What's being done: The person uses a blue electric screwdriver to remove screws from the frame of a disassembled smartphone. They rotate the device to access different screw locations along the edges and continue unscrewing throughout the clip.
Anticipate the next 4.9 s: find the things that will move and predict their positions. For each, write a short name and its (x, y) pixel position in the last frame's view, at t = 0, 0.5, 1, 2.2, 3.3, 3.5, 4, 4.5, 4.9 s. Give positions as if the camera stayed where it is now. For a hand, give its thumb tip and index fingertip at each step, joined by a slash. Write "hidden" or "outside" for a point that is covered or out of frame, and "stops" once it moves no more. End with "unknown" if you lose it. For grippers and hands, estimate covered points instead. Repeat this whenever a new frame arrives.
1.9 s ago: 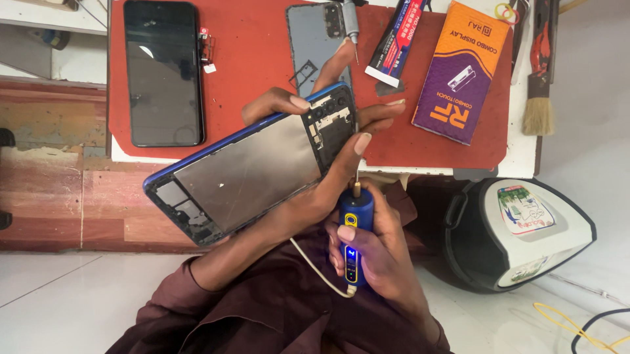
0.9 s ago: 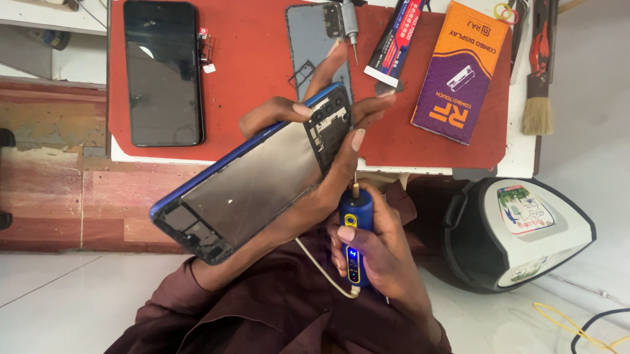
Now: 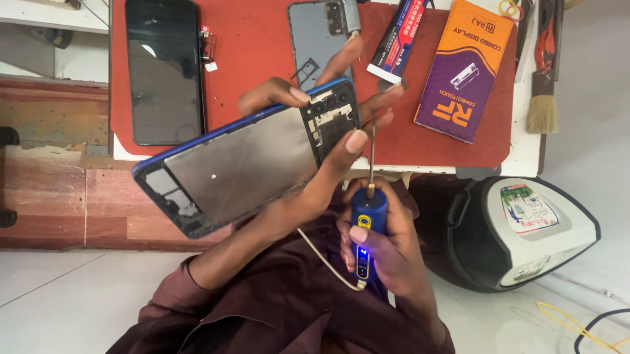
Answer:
disassembled blue smartphone: (248, 159) (261, 150) (256, 155) (252, 147) (256, 121) (257, 121) (252, 117) (248, 123) (251, 130)
blue electric screwdriver: (367, 228) (364, 225) (361, 226) (365, 226) (356, 204) (354, 202) (358, 201) (362, 206) (363, 209)
left hand: (364, 130)/(351, 64) (371, 150)/(361, 78) (367, 141)/(350, 84) (362, 143)/(347, 79) (358, 104)/(340, 57) (354, 103)/(337, 53) (355, 101)/(325, 52) (363, 113)/(347, 45) (364, 116)/(351, 53)
right hand: (352, 228)/(350, 198) (349, 226)/(347, 190) (346, 226)/(343, 196) (348, 227)/(346, 196) (342, 202)/(339, 172) (342, 200)/(336, 169) (345, 198)/(340, 170) (347, 207)/(344, 178) (350, 210)/(345, 181)

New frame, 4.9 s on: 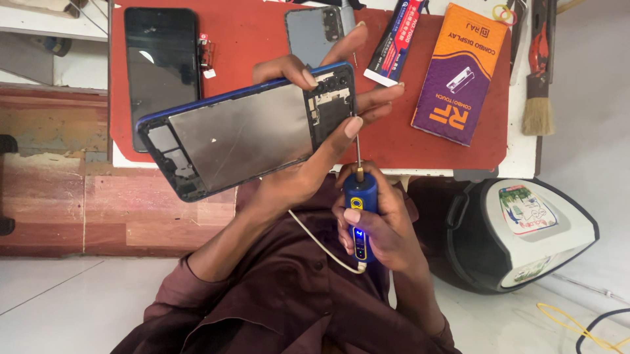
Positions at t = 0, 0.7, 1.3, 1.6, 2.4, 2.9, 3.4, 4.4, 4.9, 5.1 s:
disassembled blue smartphone: (250, 133) (252, 136) (252, 139) (251, 140) (250, 144) (248, 143) (245, 143) (266, 122) (321, 89) (335, 84)
blue electric screwdriver: (360, 211) (362, 213) (364, 216) (365, 217) (363, 219) (363, 220) (363, 220) (392, 208) (384, 210) (373, 212)
left hand: (360, 119)/(347, 58) (358, 123)/(345, 69) (364, 124)/(348, 68) (366, 121)/(368, 64) (357, 122)/(338, 84) (358, 118)/(347, 61) (352, 121)/(341, 62) (355, 136)/(343, 116) (363, 116)/(343, 63) (359, 119)/(381, 98)
right hand: (348, 212)/(342, 183) (347, 215)/(345, 188) (350, 218)/(345, 192) (349, 218)/(345, 191) (349, 222)/(343, 193) (349, 223)/(345, 194) (349, 223)/(343, 194) (407, 201)/(380, 162) (420, 190)/(381, 171) (396, 188)/(367, 174)

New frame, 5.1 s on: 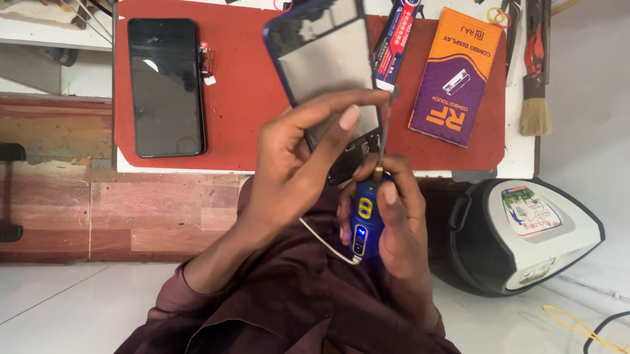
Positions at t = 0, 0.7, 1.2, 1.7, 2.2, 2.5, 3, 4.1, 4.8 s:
disassembled blue smartphone: (327, 87) (297, 81) (313, 78) (353, 88) (424, 134) (312, 67) (296, 71) (234, 105) (228, 121)
blue electric screwdriver: (368, 212) (356, 197) (364, 202) (428, 188) (454, 190) (445, 246) (395, 192) (358, 216) (360, 213)
left hand: (351, 120)/(372, 100) (332, 120)/(352, 118) (341, 113)/(361, 109) (372, 125)/(399, 104) (403, 174)/(431, 119) (318, 67)/outside (299, 71)/(290, 2) (347, 92)/(336, 32) (347, 137)/(358, 108)
right hand: (390, 187)/(362, 174) (340, 181)/(348, 150) (350, 189)/(356, 162) (420, 191)/(426, 154) (448, 177)/(450, 161) (563, 266)/(509, 238) (374, 176)/(402, 147) (338, 213)/(344, 161) (345, 214)/(337, 167)

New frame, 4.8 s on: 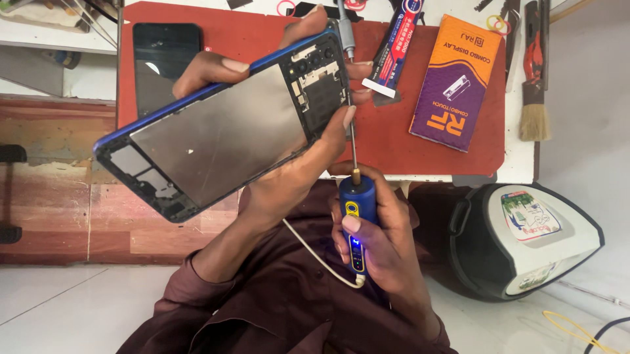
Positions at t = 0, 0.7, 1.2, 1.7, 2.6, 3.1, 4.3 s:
disassembled blue smartphone: (228, 126) (227, 132) (232, 134) (234, 130) (234, 141) (234, 144) (243, 143)
blue electric screwdriver: (358, 216) (360, 217) (363, 214) (375, 215) (362, 218) (360, 218) (367, 220)
left hand: (345, 141)/(356, 113) (346, 123)/(351, 107) (352, 126)/(358, 112) (354, 114)/(334, 34) (348, 137)/(357, 111) (351, 133)/(355, 117) (356, 124)/(362, 85)
right hand: (344, 217)/(336, 171) (343, 217)/(337, 176) (347, 215)/(342, 172) (357, 214)/(358, 170) (346, 219)/(338, 183) (343, 218)/(336, 182) (349, 221)/(343, 184)

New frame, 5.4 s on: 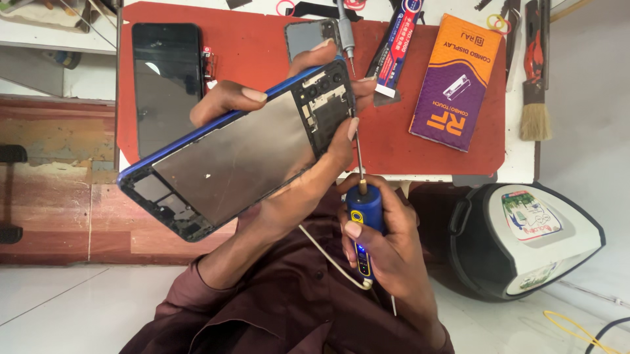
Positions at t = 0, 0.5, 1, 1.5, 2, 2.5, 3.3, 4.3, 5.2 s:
disassembled blue smartphone: (241, 151) (240, 156) (246, 153) (246, 155) (240, 149) (240, 147) (238, 146) (268, 154) (314, 162)
blue electric screwdriver: (365, 223) (365, 224) (372, 221) (371, 222) (366, 230) (359, 232) (360, 230) (393, 199) (411, 194)
left hand: (357, 130)/(366, 94) (352, 134)/(363, 102) (366, 130)/(349, 42) (360, 140)/(369, 119) (353, 121)/(335, 54) (344, 121)/(318, 59) (340, 120)/(318, 51) (365, 146)/(352, 72) (326, 131)/(341, 64)
right hand: (348, 222)/(342, 190) (347, 221)/(344, 191) (356, 226)/(353, 183) (352, 222)/(348, 185) (346, 229)/(345, 197) (342, 234)/(340, 200) (342, 229)/(341, 197) (372, 194)/(392, 156) (391, 177)/(419, 138)

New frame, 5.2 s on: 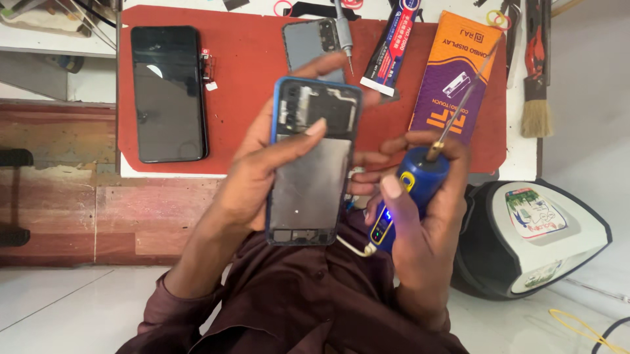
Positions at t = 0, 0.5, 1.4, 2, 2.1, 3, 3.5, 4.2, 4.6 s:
disassembled blue smartphone: (311, 160) (294, 123) (293, 122) (286, 122) (286, 121) (270, 109) (284, 114) (298, 125) (302, 131)
blue electric screwdriver: (408, 192) (358, 228) (354, 221) (354, 221) (353, 220) (351, 225) (353, 220) (355, 210) (355, 210)
left hand: (321, 130)/(337, 63) (335, 125)/(327, 57) (334, 126)/(323, 62) (336, 131)/(314, 57) (333, 135)/(312, 58) (315, 111)/(282, 33) (309, 108)/(304, 49) (324, 117)/(323, 65) (341, 133)/(336, 77)
right hand: (388, 175)/(416, 135) (337, 227)/(339, 194) (336, 219)/(341, 169) (336, 218)/(344, 166) (336, 219)/(345, 166) (336, 225)/(345, 170) (338, 219)/(344, 161) (340, 210)/(354, 148) (338, 210)/(352, 150)

